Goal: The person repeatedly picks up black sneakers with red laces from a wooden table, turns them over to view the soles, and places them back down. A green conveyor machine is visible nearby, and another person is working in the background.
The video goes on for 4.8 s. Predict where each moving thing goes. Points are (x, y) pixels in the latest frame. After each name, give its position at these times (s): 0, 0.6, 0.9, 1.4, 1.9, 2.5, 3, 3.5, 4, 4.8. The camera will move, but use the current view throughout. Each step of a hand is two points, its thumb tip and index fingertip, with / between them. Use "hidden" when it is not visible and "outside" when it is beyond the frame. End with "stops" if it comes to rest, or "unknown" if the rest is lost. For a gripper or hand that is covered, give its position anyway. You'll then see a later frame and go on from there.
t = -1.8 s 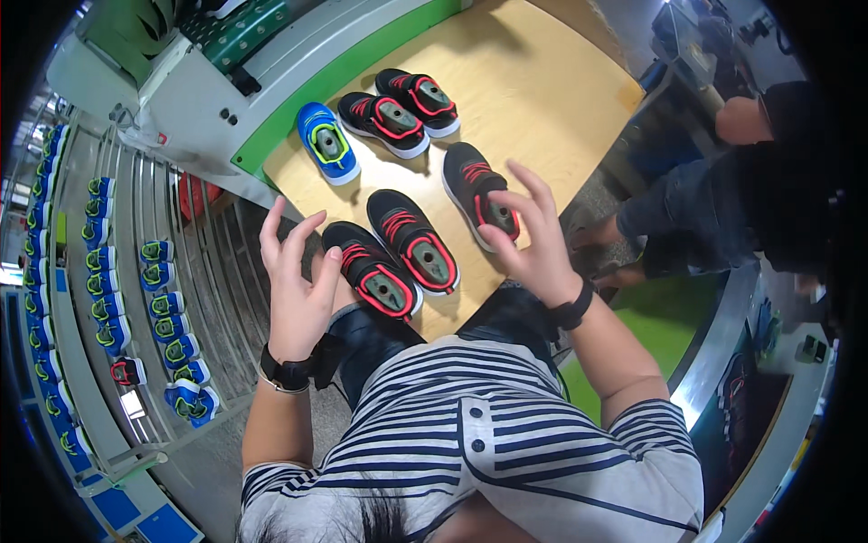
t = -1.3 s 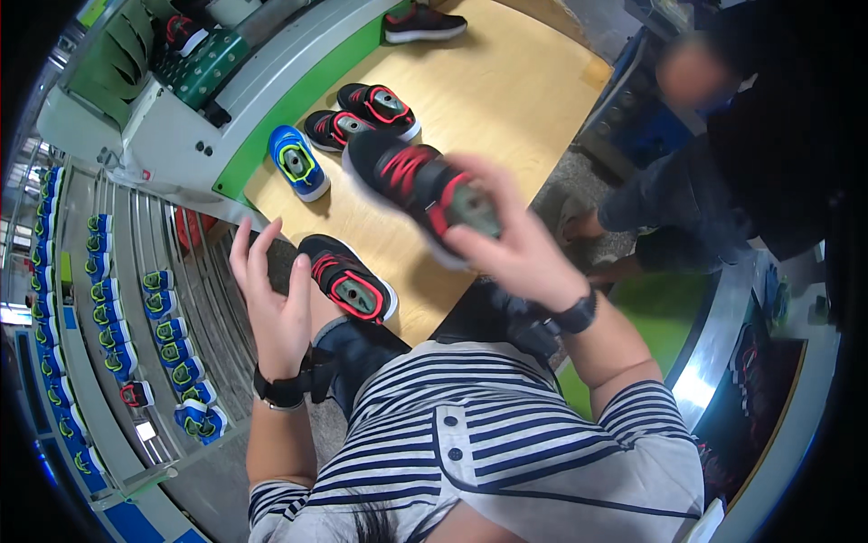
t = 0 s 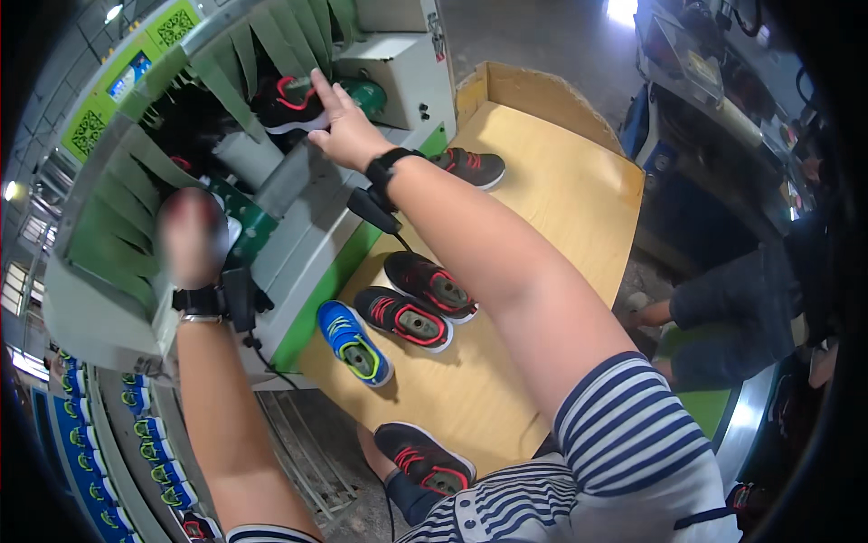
black sneaker with red laces: (468, 167) (517, 272) (534, 366) (501, 392) (481, 379) (478, 377) (478, 377) (478, 377) (482, 376) (284, 100)
black sneaker with red laces: (425, 459) (425, 459) (425, 459) (449, 433) (455, 416) stops
black sneaker with red laces: hidden hidden hidden hidden (469, 189) (455, 149) (476, 199) (549, 409) (246, 317) (184, 209)
left hand: (187, 194)/(178, 199) (235, 263)/(204, 244) (366, 430)/(323, 401) (461, 424)/(408, 404) (399, 401)/(386, 380) (426, 421)/(394, 389) (430, 419)/(397, 388) (453, 467)/(388, 378) (271, 315)/(213, 272) (383, 342)/(346, 302)
right hand: (310, 137)/(317, 77) (537, 269)/(510, 249) (565, 353)/(540, 358) (509, 405)/(509, 355) (492, 399)/(493, 349) (487, 178)/(492, 144) (515, 186)/(518, 165) (543, 289)/(531, 287) (493, 405)/(495, 354) (314, 120)/(312, 71)

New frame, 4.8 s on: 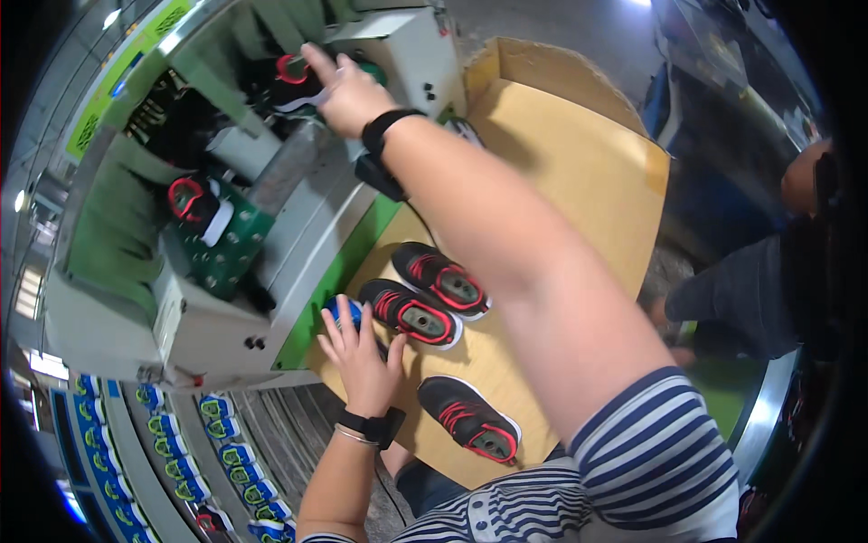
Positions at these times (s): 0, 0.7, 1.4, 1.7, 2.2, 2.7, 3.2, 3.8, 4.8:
black sneaker with red laces: (462, 132) (546, 226) (517, 372) (516, 377) (506, 388) (509, 386) (510, 380) (498, 377) (498, 377)
black sneaker with red laces: hidden hidden hidden hidden hidden hidden (495, 219) (495, 219) (371, 322)
left hand: (397, 337)/(359, 296) (401, 326)/(374, 298) (493, 409)/(466, 373) (479, 402)/(453, 364) (469, 403)/(456, 372) (474, 410)/(455, 377) (480, 404)/(461, 373) (478, 417)/(458, 382) (328, 355)/(405, 321)
right hand: (322, 104)/(317, 53) (554, 255)/(559, 207) (494, 366)/(494, 317) (524, 383)/(518, 340) (511, 401)/(511, 360) (512, 402)/(512, 363) (515, 399)/(513, 360) (489, 283)/(493, 248) (450, 297)/(441, 229)

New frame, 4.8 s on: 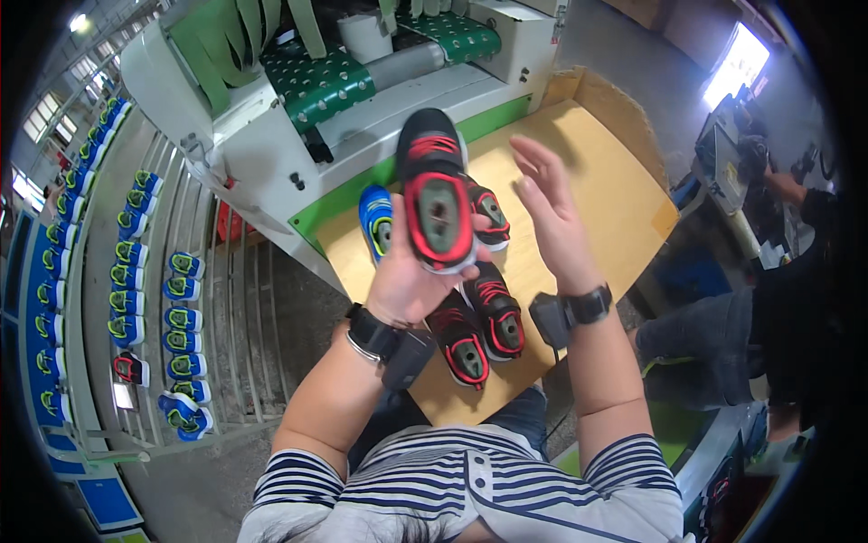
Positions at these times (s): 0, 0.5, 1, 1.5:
black sneaker with red laces: (435, 190) (326, 70) (316, 57) (316, 57)
black sneaker with red laces: (486, 214) (506, 153) (431, 19) (430, 15)
left hand: (393, 193)/(468, 197) (302, 85)/(342, 77) (411, 210)/(414, 190) (413, 245)/(413, 223)
right hand: (514, 189)/(519, 150) (530, 145)/(534, 115) (453, 67)/(452, 26) (559, 193)/(572, 152)

